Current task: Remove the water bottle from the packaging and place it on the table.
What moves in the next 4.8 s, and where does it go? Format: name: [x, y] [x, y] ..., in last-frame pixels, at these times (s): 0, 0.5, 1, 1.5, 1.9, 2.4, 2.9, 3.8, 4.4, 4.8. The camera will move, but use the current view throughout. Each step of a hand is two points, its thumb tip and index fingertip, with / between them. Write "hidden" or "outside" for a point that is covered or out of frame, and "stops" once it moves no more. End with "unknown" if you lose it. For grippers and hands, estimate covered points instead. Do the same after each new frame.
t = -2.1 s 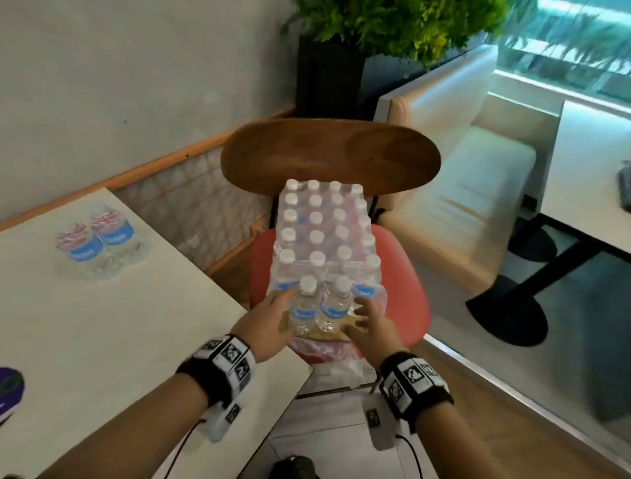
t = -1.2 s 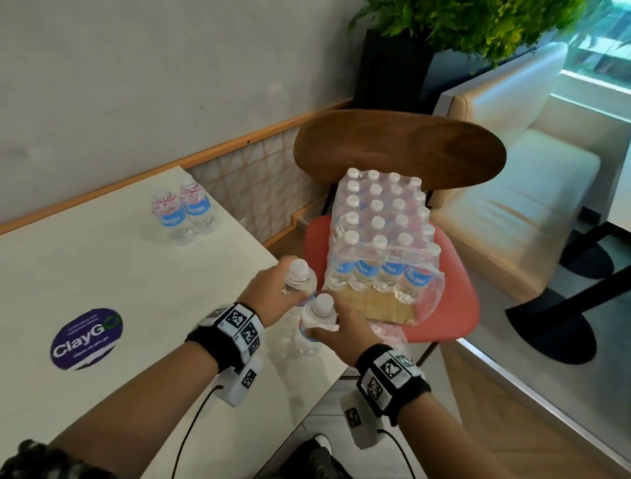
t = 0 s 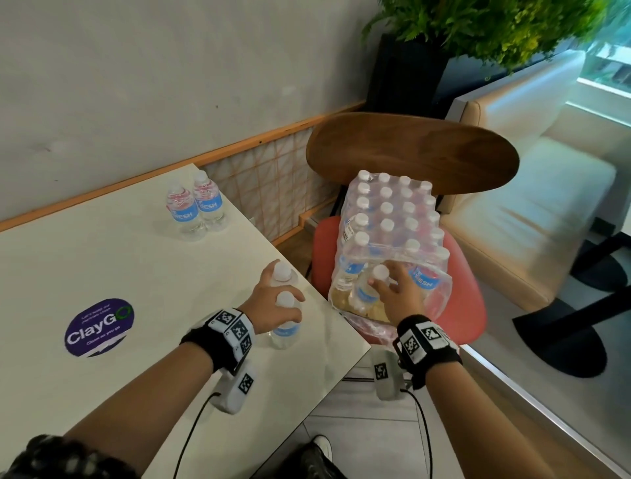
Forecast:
small clear water bottle: [283, 278] [276, 279] hidden hidden hidden [270, 291] stops
small clear water bottle: [286, 320] [269, 322] [265, 331] [265, 331] [265, 331] [265, 331] hidden hidden hidden hidden
small clear water bottle: [368, 287] [299, 305] [299, 308] [299, 306] [297, 308] [278, 336] stops
small clear water bottle: [352, 260] [352, 260] [352, 260] [357, 268] [349, 297] [300, 301] [297, 295] stops
small clear water bottle: [407, 257] [407, 257] [407, 257] [407, 257] [407, 257] [407, 257] [399, 267] [363, 295] [317, 325] [318, 326]
left hand: [300, 318]/[305, 301] [279, 314]/[292, 283] [308, 292]/[306, 275] [309, 292]/[304, 277] [309, 303]/[300, 281] [286, 324]/[296, 304] [315, 330]/[316, 293] [307, 324]/[314, 289] [289, 297]/[287, 265] [273, 275]/[265, 259]
right hand: [370, 280]/[377, 267] [299, 298]/[300, 276] [357, 259]/[359, 248] [356, 257]/[368, 249] [340, 298]/[342, 283] [289, 297]/[294, 279] [397, 271]/[415, 260] [366, 287]/[374, 269] [316, 321]/[320, 299] [308, 328]/[317, 300]

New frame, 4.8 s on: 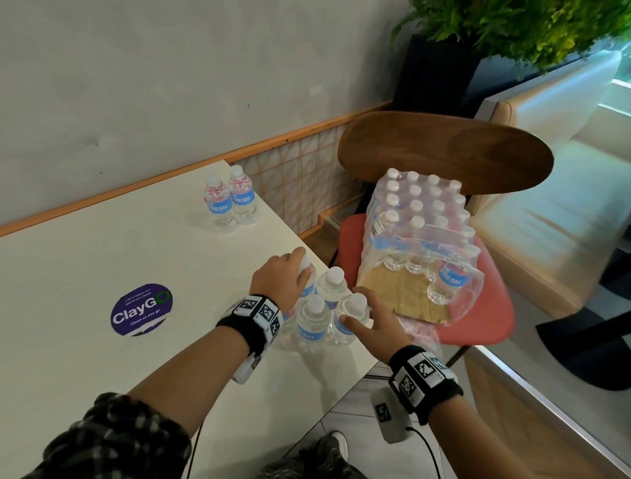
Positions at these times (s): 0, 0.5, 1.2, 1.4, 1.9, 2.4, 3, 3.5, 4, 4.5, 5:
small clear water bottle: [305, 281] [267, 292] [102, 331] [61, 339] [29, 346] [11, 349] [28, 349] [10, 344] stops
small clear water bottle: hidden [244, 328] [75, 376] [38, 386] [28, 391] [19, 391] [26, 392] [12, 392] stops
small clear water bottle: [313, 323] [313, 323] [313, 323] [313, 323] [313, 323] [313, 323] [313, 323] [282, 339] [244, 359] [82, 365] [78, 367]
small clear water bottle: [332, 290] [332, 290] [332, 290] [332, 290] [332, 290] [332, 290] [332, 290] [332, 290] [332, 290] [321, 291] [317, 298]
small clear water bottle: [347, 318] [345, 320] [336, 320] [337, 318] [338, 318] [340, 318] [340, 318] [334, 321] [271, 327] [89, 327] [78, 321]
left hand: [309, 265]/[301, 250] [266, 274]/[258, 264] [79, 314]/[67, 303] [40, 321]/[29, 312] [10, 332]/outside outside [16, 327]/outside [343, 329]/[333, 295] [283, 310]/[261, 299] [88, 299]/[65, 299] [72, 303]/[37, 299]
right hand: [342, 317]/[350, 291] [329, 329]/[351, 284] [322, 331]/[335, 303] [324, 332]/[336, 303] [322, 332]/[336, 304] [323, 332]/[337, 302] [325, 337]/[338, 303] [347, 339]/[339, 309] [341, 311]/[356, 278] [323, 287]/[324, 269] [322, 294]/[325, 272]

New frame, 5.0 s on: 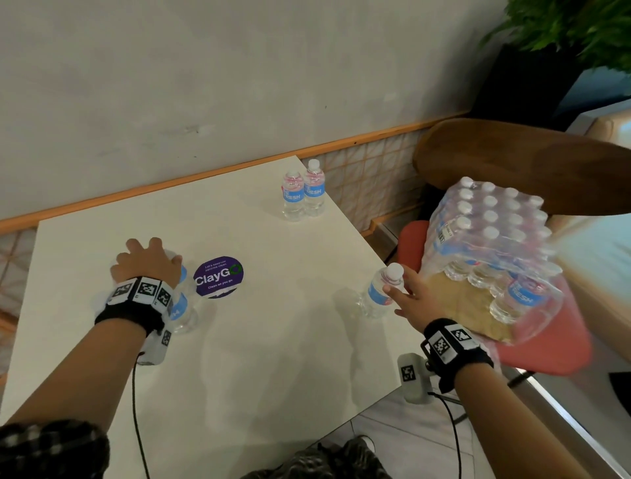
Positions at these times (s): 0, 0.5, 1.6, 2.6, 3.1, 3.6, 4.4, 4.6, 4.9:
small clear water bottle: [178, 309] [160, 292] stops
small clear water bottle: [382, 289] [381, 284] [197, 323] [176, 324] stops
small clear water bottle: [522, 293] [522, 293] [503, 297] [392, 298] [299, 307] [224, 333] [184, 356] [156, 360] [148, 362]
left hand: [176, 258]/[151, 250] [399, 305]/[394, 259] [192, 304]/[215, 307] [399, 325]/[406, 274] [303, 315]/[306, 283] [211, 325]/[235, 303] [162, 351]/[198, 334] [135, 353]/[175, 337] [144, 347]/[172, 328]
right hand: [386, 287]/[391, 267] [422, 297]/[432, 280] [507, 276]/[518, 296] [391, 312]/[389, 281] [492, 272]/[495, 269] [498, 280]/[510, 248] [491, 281]/[500, 270] [491, 287]/[500, 271] [483, 271]/[500, 262]

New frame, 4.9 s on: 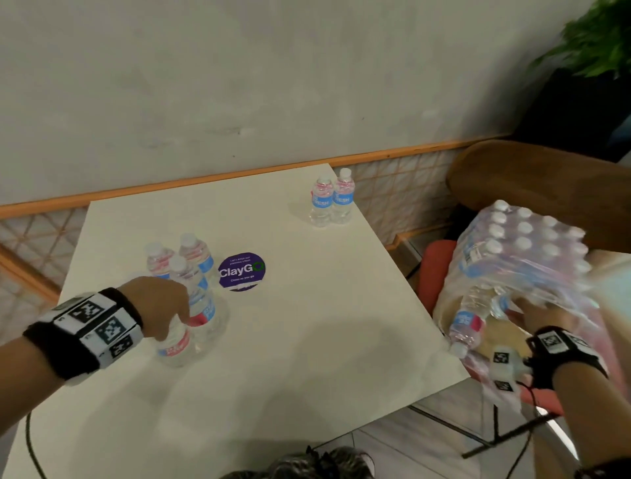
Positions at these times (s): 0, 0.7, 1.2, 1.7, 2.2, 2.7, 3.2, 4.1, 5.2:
small clear water bottle: [173, 341] [160, 333] stops
small clear water bottle: [469, 321] [469, 321] [498, 316] [496, 295] [400, 306] [337, 310] [283, 314] hidden hidden
small clear water bottle: [507, 305] [520, 314] [527, 318] [509, 313] [429, 326] [374, 310] [307, 287] hidden hidden
left hand: [170, 326]/[196, 312] [378, 320]/[383, 309] [466, 368]/[470, 352] [467, 309]/[464, 302] [407, 297]/[400, 288] [385, 327]/[373, 298] [316, 267]/[299, 262] [264, 251]/[248, 216] [486, 313]/[488, 294]
right hand: [513, 300]/[532, 293] [518, 323]/[522, 310] [516, 326]/[524, 312] [532, 331]/[529, 319] [448, 322]/[441, 312] [390, 315]/[375, 291] [463, 326]/[465, 310] [520, 301]/[511, 296] [547, 342]/[548, 308]

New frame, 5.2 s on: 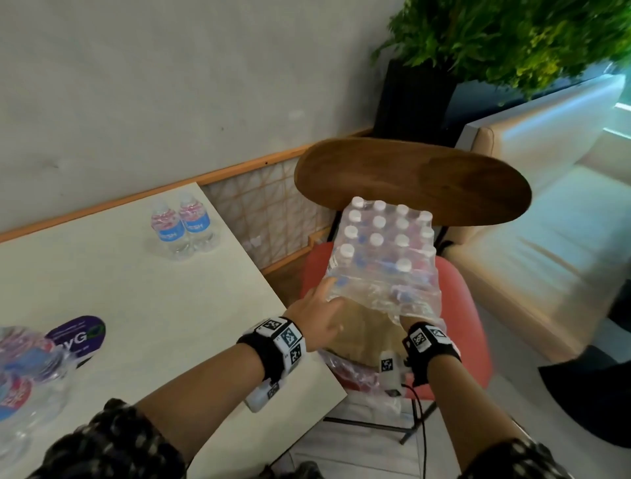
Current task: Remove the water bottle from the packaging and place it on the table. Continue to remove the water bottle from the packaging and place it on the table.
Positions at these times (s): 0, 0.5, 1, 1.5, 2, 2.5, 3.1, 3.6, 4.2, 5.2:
small clear water bottle: [402, 286] [336, 316] [317, 328] [164, 412] outside outside outside outside outside outside
small clear water bottle: [344, 267] [344, 267] [355, 279] [279, 347] [116, 405] [104, 407] [107, 406] [132, 388] [66, 395] hidden
left hand: [340, 326]/[343, 303] [353, 314]/[340, 295] [326, 328]/[325, 306] [178, 407]/[190, 375] outside/[23, 457] outside outside outside [9, 403]/[25, 353] [44, 401]/[69, 392]
right hand: [403, 337]/[403, 300] [352, 305]/[356, 297] [348, 280]/[363, 271] [281, 337]/[284, 321] [128, 388]/[127, 372] [112, 389]/[112, 370] [108, 389]/[112, 370] [148, 382]/[159, 376] [70, 405]/[76, 400] [132, 401]/[132, 393]

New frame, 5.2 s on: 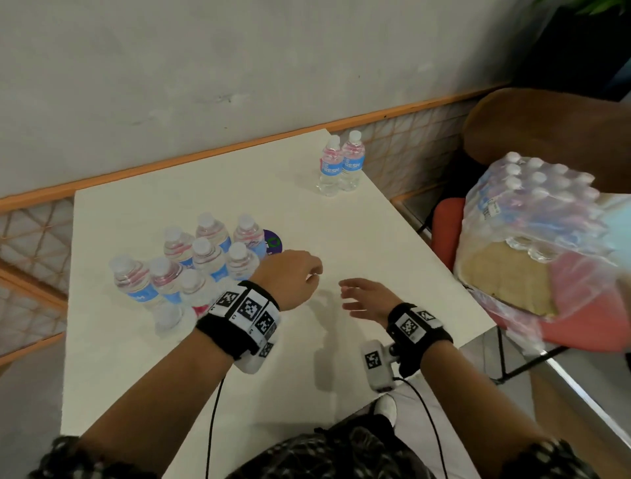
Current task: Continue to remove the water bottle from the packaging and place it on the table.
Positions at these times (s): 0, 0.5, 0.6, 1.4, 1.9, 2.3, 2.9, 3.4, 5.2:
small clear water bottle: hidden hidden hidden hidden [531, 243] [519, 232] [304, 237] [291, 235] [291, 235]
small clear water bottle: hidden hidden hidden hidden hidden [554, 214] [511, 250] [481, 253] hidden
left hand: [315, 271]/[320, 270] [471, 276]/[480, 267] [490, 273]/[503, 257] [510, 253]/[511, 233] [538, 253]/[515, 239] [503, 239]/[499, 225] [310, 230]/[291, 229] [344, 234]/[343, 201] unknown
right hand: [342, 291]/[338, 286] [510, 295]/[506, 290] [527, 278]/[529, 271] unknown

